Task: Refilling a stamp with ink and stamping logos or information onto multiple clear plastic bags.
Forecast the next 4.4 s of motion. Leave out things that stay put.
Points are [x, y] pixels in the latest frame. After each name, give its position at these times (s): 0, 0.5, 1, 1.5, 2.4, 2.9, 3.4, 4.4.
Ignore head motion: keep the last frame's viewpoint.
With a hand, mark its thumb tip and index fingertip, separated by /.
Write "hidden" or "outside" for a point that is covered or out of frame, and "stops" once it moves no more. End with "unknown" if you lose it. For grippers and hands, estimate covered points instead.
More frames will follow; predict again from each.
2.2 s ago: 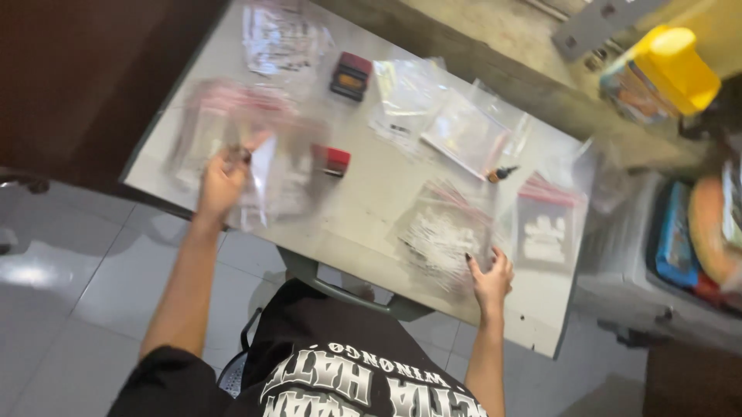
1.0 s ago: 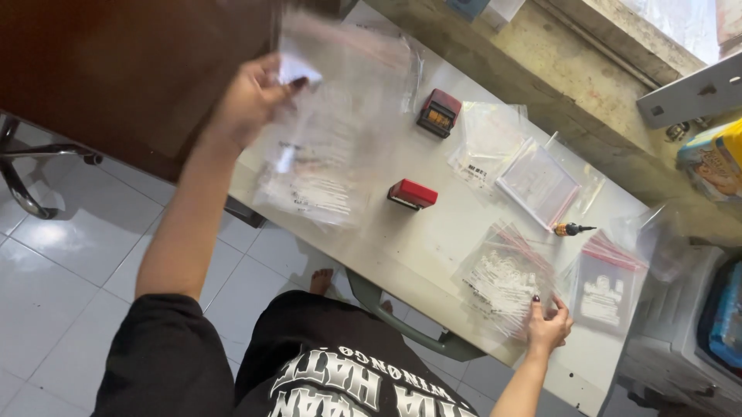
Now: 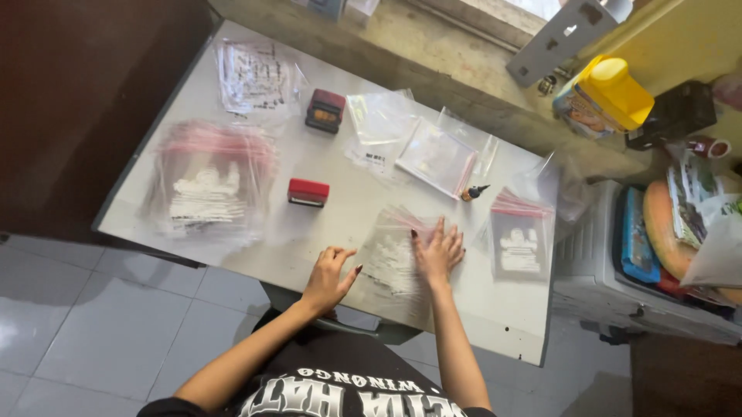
thick stack of printed clear bags: [398, 255] [415, 266] [416, 291] [420, 287] [418, 293] [420, 298] [406, 283] [379, 288]
left hand: [359, 270]/[356, 252] [372, 276]/[353, 245] [372, 306]/[350, 278] [375, 286]/[355, 268] [384, 295]/[368, 274] [379, 293]/[366, 289] [368, 267]/[372, 255] [358, 260]/[363, 234]
right hand: [413, 235]/[441, 219] [429, 282]/[455, 270] [417, 327]/[460, 292] [431, 311]/[458, 290] [413, 307]/[438, 294] [415, 320]/[432, 299] [424, 280]/[427, 269] [439, 266]/[429, 288]

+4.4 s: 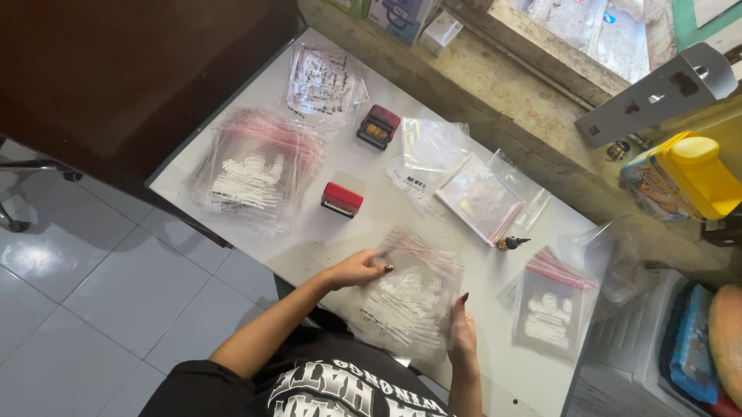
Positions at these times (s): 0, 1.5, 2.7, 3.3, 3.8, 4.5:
thick stack of printed clear bags: [406, 294] [408, 301] [400, 306] [410, 270] [406, 268] [380, 309]
left hand: [384, 270]/[395, 247] [391, 289]/[393, 278] [385, 288]/[382, 277] [398, 260]/[386, 240] [392, 258]/[384, 251] [366, 289]/[365, 274]
right hand: [463, 299]/[447, 318] [457, 315]/[444, 309] [420, 311]/[440, 299] [421, 284]/[462, 273] [430, 279]/[439, 269] [414, 317]/[416, 303]

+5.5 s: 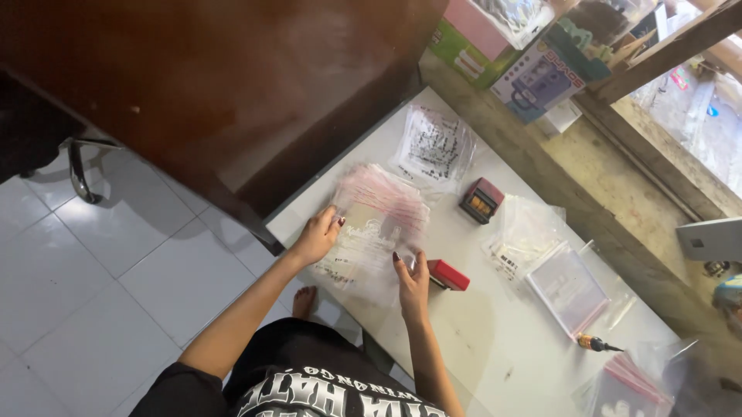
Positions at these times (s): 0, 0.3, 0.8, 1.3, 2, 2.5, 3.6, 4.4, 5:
small stack of red-strip clear bags: [626, 394] [626, 394] [626, 394] [626, 394] [613, 409] outside outside [486, 395] [487, 396]
left hand: [338, 224]/[339, 212] [350, 217]/[341, 184] [362, 216]/[349, 177] [421, 303]/[439, 285] [419, 348]/[434, 329] [444, 358]/[444, 332] [462, 396]/[449, 385] [468, 364]/[457, 338] [461, 387]/[448, 369]
right hand: [396, 258]/[408, 241] [379, 256]/[418, 234] [368, 284]/[393, 259] [497, 390]/[509, 377] outside outside outside outside/[526, 404] outside/[501, 409]

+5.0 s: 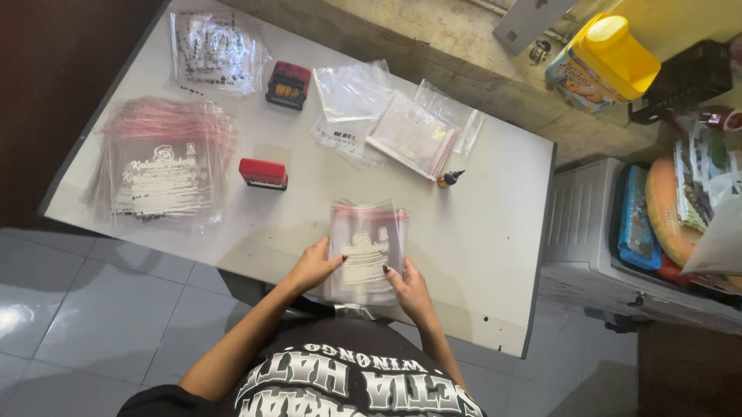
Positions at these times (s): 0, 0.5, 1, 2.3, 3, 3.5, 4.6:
small stack of red-strip clear bags: [366, 253] [379, 252] [367, 239] [368, 224] [370, 232] [380, 210] [380, 210]
left hand: [345, 258]/[333, 250] [350, 248]/[350, 240] [338, 236]/[326, 227] [336, 235]/[328, 226] [338, 230]/[331, 223] [309, 247]/[307, 212] [301, 267]/[315, 207]
right hand: [381, 270]/[386, 257] [391, 260]/[393, 259] [375, 254]/[391, 277] [379, 248]/[391, 233] [385, 245]/[387, 240] [407, 265]/[424, 241] [426, 280]/[444, 255]

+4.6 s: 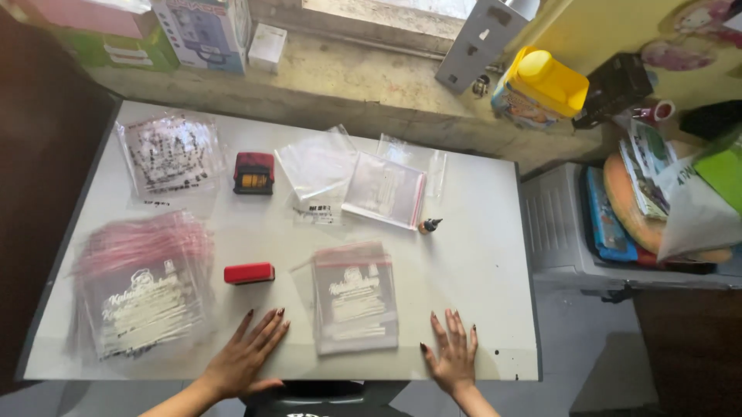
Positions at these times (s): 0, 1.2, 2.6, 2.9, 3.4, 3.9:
bright red self-inking stamp: [249, 273] [263, 264] [390, 414] outside [384, 397] [364, 331]
left hand: [288, 385]/[287, 322] [275, 291]/[263, 254] outside/[370, 412] outside outside/[364, 403] [372, 397]/[346, 347]
right hand: [422, 348]/[435, 317] [422, 247]/[451, 230] outside/[414, 402] outside/[419, 411] outside/[407, 396] [486, 291]/[530, 248]

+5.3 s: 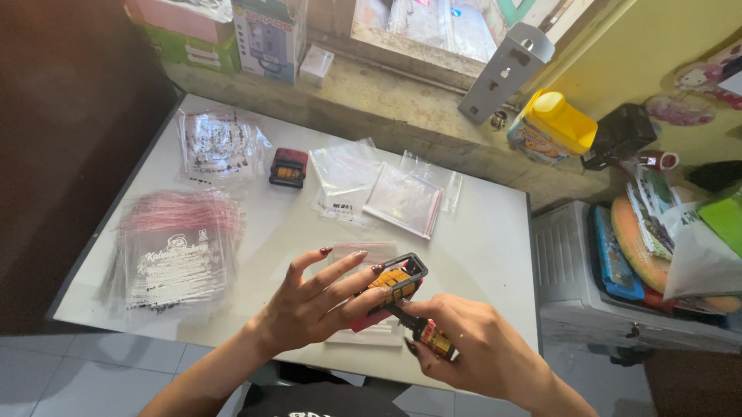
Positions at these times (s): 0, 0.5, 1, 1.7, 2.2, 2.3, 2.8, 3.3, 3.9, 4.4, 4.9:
bright red self-inking stamp: [388, 292] [402, 285] [404, 288] [405, 289] [406, 282] [405, 282] [403, 278] [400, 277] [385, 277] [367, 275] [374, 286]
small ink bottle with black nozzle: [429, 335] [437, 327] [450, 316] [451, 313] [447, 310] [442, 307] [425, 304] [431, 297] [442, 285] [442, 260] [436, 263]
left hand: [380, 299]/[385, 288] [393, 297]/[400, 286] [394, 294]/[405, 287] [393, 295]/[407, 287] [400, 289]/[409, 278] [402, 287]/[408, 276] [401, 287]/[406, 275] [395, 283]/[403, 274] [383, 305]/[380, 261] [373, 301]/[352, 248] [382, 326]/[354, 251]
right hand: [423, 347]/[410, 311] [423, 331]/[425, 313] [434, 322]/[437, 305] [432, 319]/[439, 304] [435, 322]/[438, 294] [436, 316]/[437, 294] [426, 316]/[423, 298] [432, 309]/[430, 290] [434, 298]/[439, 268] [426, 260]/[440, 251] [403, 307]/[429, 293]

